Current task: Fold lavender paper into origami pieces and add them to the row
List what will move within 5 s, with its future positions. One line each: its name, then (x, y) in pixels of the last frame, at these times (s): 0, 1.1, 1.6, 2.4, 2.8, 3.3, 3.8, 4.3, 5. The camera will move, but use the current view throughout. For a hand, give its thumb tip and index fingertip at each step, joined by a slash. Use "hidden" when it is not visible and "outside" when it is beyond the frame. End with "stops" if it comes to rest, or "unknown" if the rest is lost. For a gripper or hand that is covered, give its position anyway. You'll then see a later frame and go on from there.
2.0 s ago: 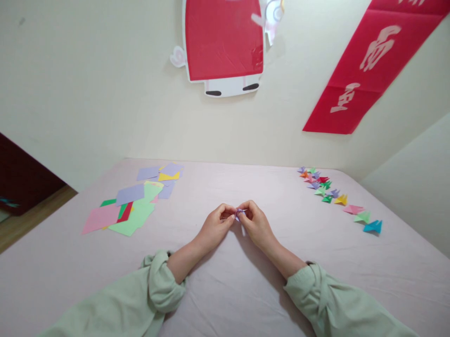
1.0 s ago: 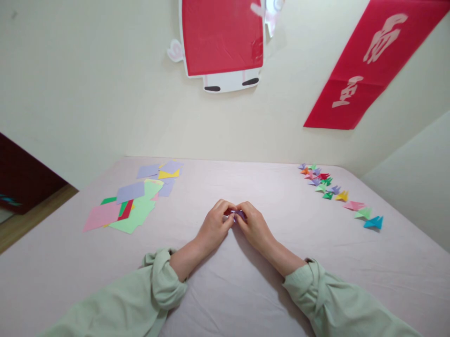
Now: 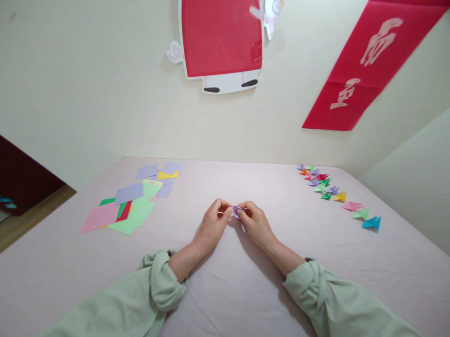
left hand: (231, 209)/(231, 211) (235, 212)/(232, 214) (237, 212)/(231, 213) (234, 213)/(232, 214) (236, 212)/(234, 214) (242, 208)/(236, 207) (236, 209)/(233, 206) (237, 211)/(234, 206) (240, 213)/(236, 206)

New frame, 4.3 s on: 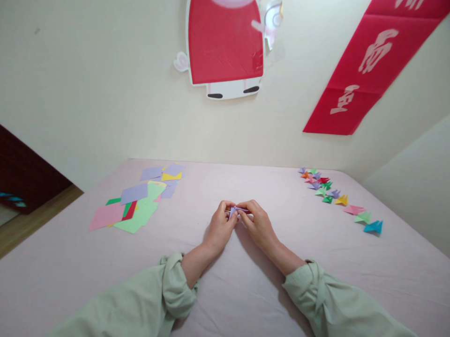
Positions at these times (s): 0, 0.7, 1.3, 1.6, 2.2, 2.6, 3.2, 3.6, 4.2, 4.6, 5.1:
folded lavender origami paper: (234, 212) (237, 211) (241, 215) (240, 217) (239, 212) (240, 211) (245, 210) (241, 211) (244, 211) (233, 208) (239, 210)
left hand: (238, 212)/(235, 207) (241, 214)/(237, 208) (243, 213)/(244, 220) (243, 211)/(244, 220) (242, 211)/(239, 213) (244, 213)/(239, 221) (246, 214)/(242, 223) (244, 212)/(240, 221) (244, 214)/(241, 221) (229, 213)/(231, 214) (231, 220)/(238, 211)
right hand: (241, 212)/(236, 210) (242, 212)/(236, 212) (243, 209)/(241, 213) (242, 210)/(240, 215) (243, 208)/(244, 212) (239, 209)/(245, 216) (249, 200)/(249, 213) (243, 206)/(245, 216) (250, 199)/(247, 213) (236, 210)/(236, 217) (239, 209)/(241, 215)

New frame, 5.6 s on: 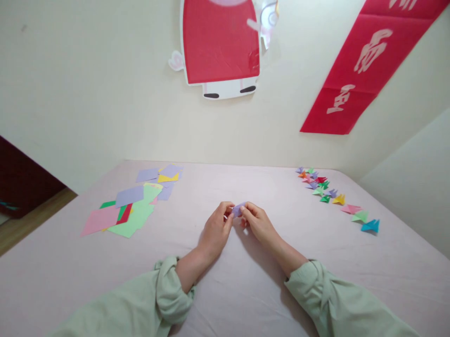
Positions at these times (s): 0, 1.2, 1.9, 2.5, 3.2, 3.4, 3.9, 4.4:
right hand: (239, 208)/(240, 217) (238, 215)/(231, 211) (241, 211)/(235, 207) (241, 211)/(236, 207) (240, 214)/(235, 200) (240, 216)/(234, 207) stops

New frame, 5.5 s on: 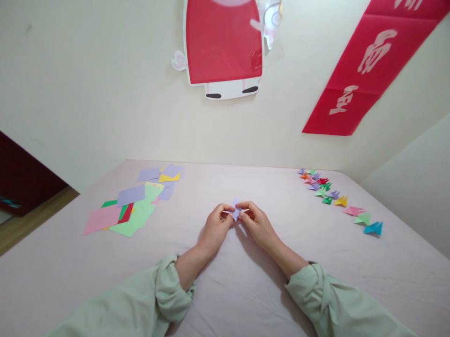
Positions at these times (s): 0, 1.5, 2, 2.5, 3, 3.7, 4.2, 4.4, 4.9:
left hand: (233, 213)/(234, 211) (237, 218)/(237, 212) (237, 218)/(237, 212) (237, 218)/(237, 212) (236, 219)/(237, 212) (235, 214)/(233, 209) (233, 221)/(232, 216) (233, 223)/(235, 217) (233, 213)/(232, 217)
right hand: (241, 213)/(237, 208) (240, 214)/(238, 208) (241, 213)/(237, 208) (241, 214)/(237, 208) (243, 216)/(239, 210) (242, 213)/(241, 213) (241, 219)/(238, 216) (243, 220)/(237, 216) (237, 218)/(233, 217)

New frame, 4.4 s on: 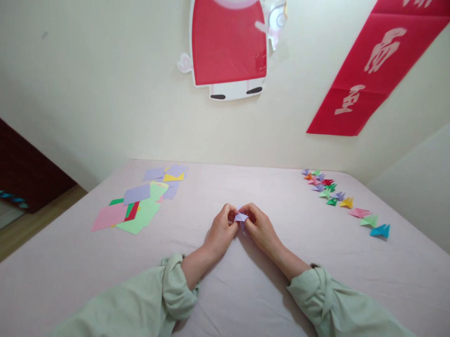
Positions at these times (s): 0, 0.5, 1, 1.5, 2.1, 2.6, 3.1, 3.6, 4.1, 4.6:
left hand: (236, 223)/(238, 217) (237, 213)/(236, 217) (236, 215)/(236, 217) (235, 211)/(237, 218) (239, 220)/(242, 220) (237, 218)/(238, 215) (235, 217)/(237, 215) (237, 215)/(240, 215) stops

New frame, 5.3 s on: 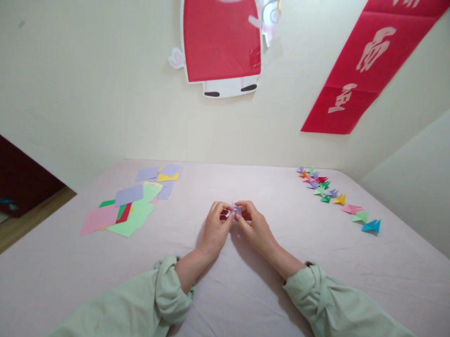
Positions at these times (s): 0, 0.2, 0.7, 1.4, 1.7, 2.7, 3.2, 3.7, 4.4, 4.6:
folded lavender origami paper: (236, 212) (236, 215) (234, 216) (238, 216) (238, 218) (239, 222) (238, 224) (237, 220) (236, 215) (235, 216)
right hand: (237, 214)/(236, 208) (239, 214)/(235, 214) (237, 213)/(240, 217) (239, 212)/(240, 219) (239, 211)/(243, 220) (239, 210)/(245, 224) (237, 213)/(240, 221) stops

